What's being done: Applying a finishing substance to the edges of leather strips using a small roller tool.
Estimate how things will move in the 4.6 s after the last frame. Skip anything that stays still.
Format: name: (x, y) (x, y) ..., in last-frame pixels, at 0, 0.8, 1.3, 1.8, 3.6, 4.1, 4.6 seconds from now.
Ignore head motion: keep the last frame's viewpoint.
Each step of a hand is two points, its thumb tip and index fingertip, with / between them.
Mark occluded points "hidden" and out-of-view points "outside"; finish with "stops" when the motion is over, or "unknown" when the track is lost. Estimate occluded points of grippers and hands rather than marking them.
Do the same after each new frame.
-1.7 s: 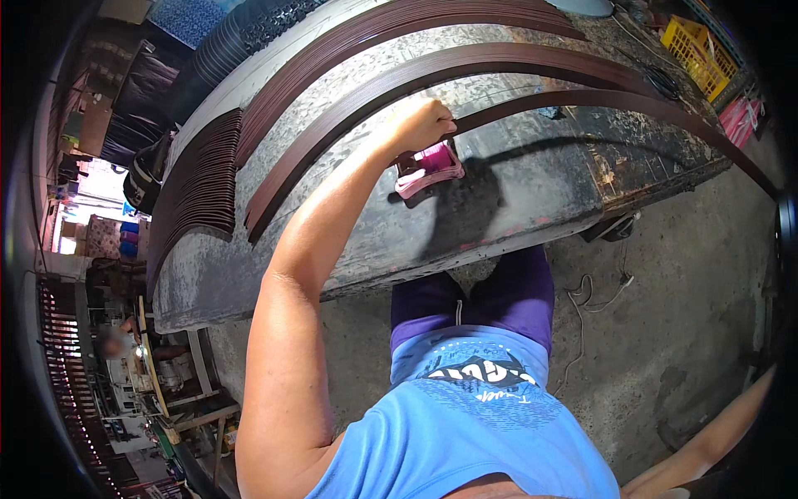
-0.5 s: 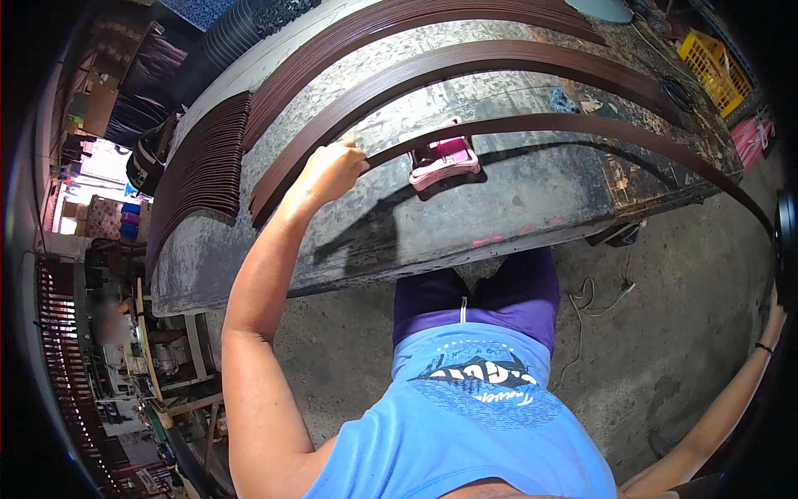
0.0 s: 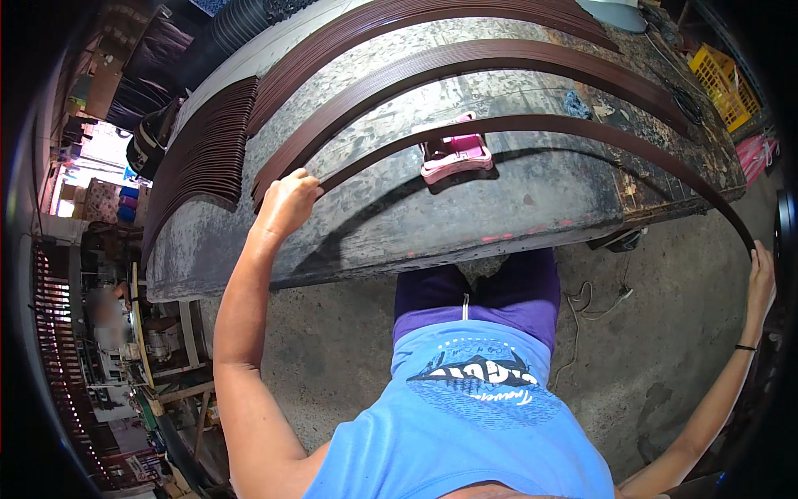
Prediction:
single brown leather belt strip: (549, 124) (434, 132) (365, 157) (314, 195) (223, 246) (247, 215) (369, 105)
left hand: (318, 191)/(313, 189) (249, 254)/(246, 255) (217, 294)/(214, 292) (192, 329)/(189, 327) unknown
right hand: (758, 252)/(761, 242) (699, 200)/(698, 187) (647, 162)/(641, 148) (574, 132)/(566, 123) (394, 137)/(386, 132) (434, 95)/(419, 89) unknown

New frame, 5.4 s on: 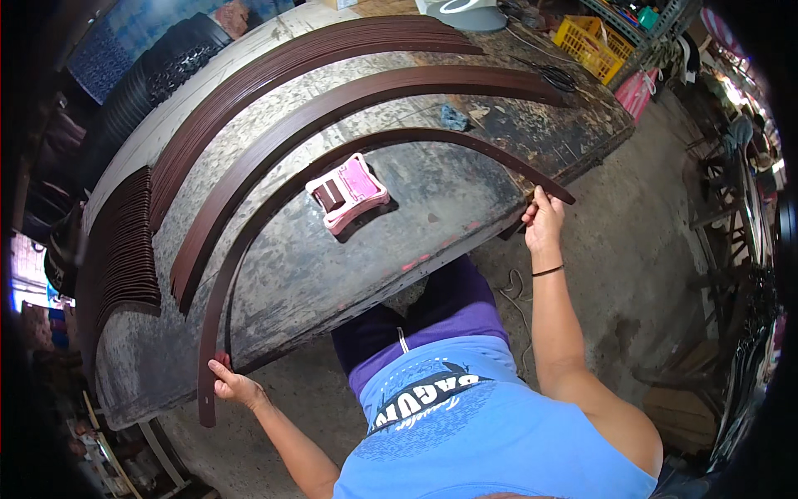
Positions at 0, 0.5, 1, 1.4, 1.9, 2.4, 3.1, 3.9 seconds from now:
single brown leather belt strip: (339, 152) (306, 176) (299, 180) (296, 185) (254, 215) (309, 190) (315, 182) (336, 150)
left hand: (209, 360)/(221, 355) (210, 359)/(224, 351) (239, 365)/(216, 365) (254, 371)/(225, 369) (223, 373)/(219, 368) (201, 289)/(197, 296) (205, 293)/(203, 298) (236, 363)/(255, 369)
right hand: (539, 184)/(540, 190) (517, 202)/(511, 208) (411, 223)/(420, 228) (386, 256)/(399, 257) (370, 258)/(366, 233) (230, 332)/(174, 290) (229, 346)/(173, 341) (433, 247)/(445, 210)

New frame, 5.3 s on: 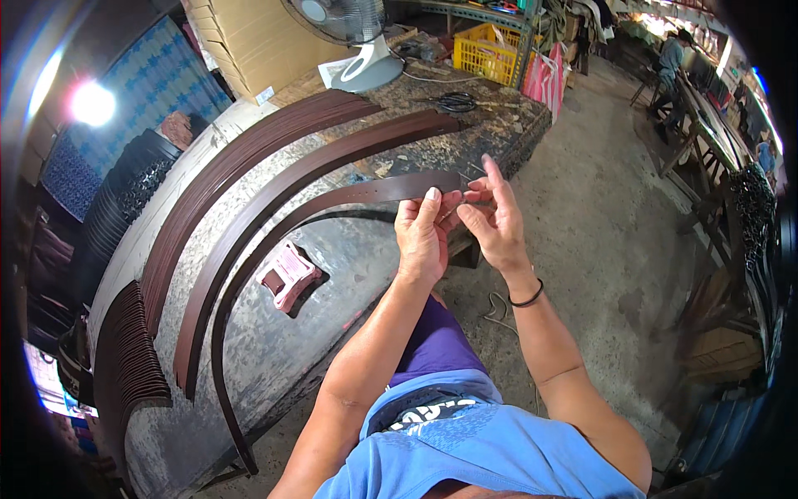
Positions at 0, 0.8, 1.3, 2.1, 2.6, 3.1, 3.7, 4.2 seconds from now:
single brown leather belt strip: (252, 261) (240, 271) (239, 270) (240, 255) (229, 262) (239, 260) (235, 257) (246, 255)
left hand: (433, 192)/(435, 189) (403, 196)/(404, 192) (404, 193)/(408, 190) (425, 197)/(437, 195) (415, 182)/(431, 187) (443, 168)/(451, 180) (457, 186)/(467, 199) (445, 195)/(457, 213)
right hand: (460, 209)/(485, 159) (432, 214)/(436, 170) (434, 215)/(436, 175) (419, 200)/(416, 189) (425, 214)/(419, 194) (447, 248)/(442, 221) (488, 223)/(472, 225) (395, 189)/(398, 204)

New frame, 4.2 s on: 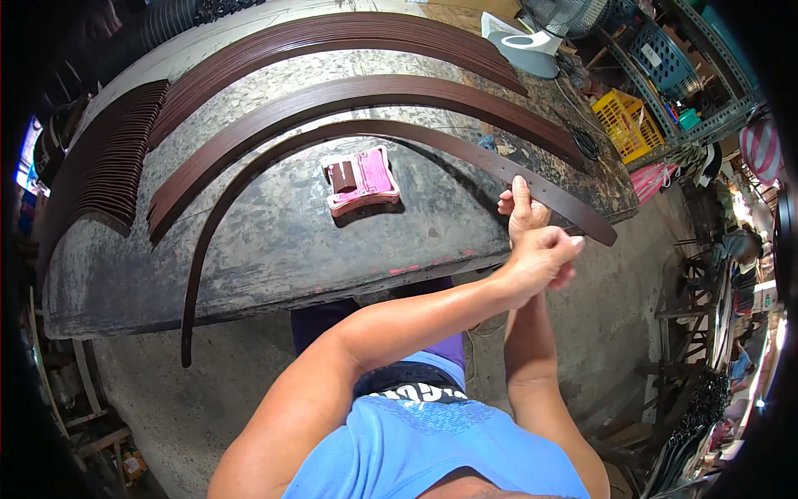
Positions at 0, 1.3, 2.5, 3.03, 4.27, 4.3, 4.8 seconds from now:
single brown leather belt strip: (334, 130) (317, 126) (359, 128) (309, 134) (373, 117) (376, 112) (330, 47)
left hand: (573, 230)/(566, 249) (481, 169)/(479, 172) (439, 236)/(441, 244) (328, 303)/(324, 305) (180, 274)/(175, 263) (174, 269)/(170, 258) (168, 147)/(164, 138)
right hand: (517, 179)/(506, 193) (518, 184)/(508, 185) (510, 197)/(497, 205) (521, 215)/(509, 213) (501, 171)/(484, 133) (505, 165)/(488, 128) (519, 80)/(495, 43)

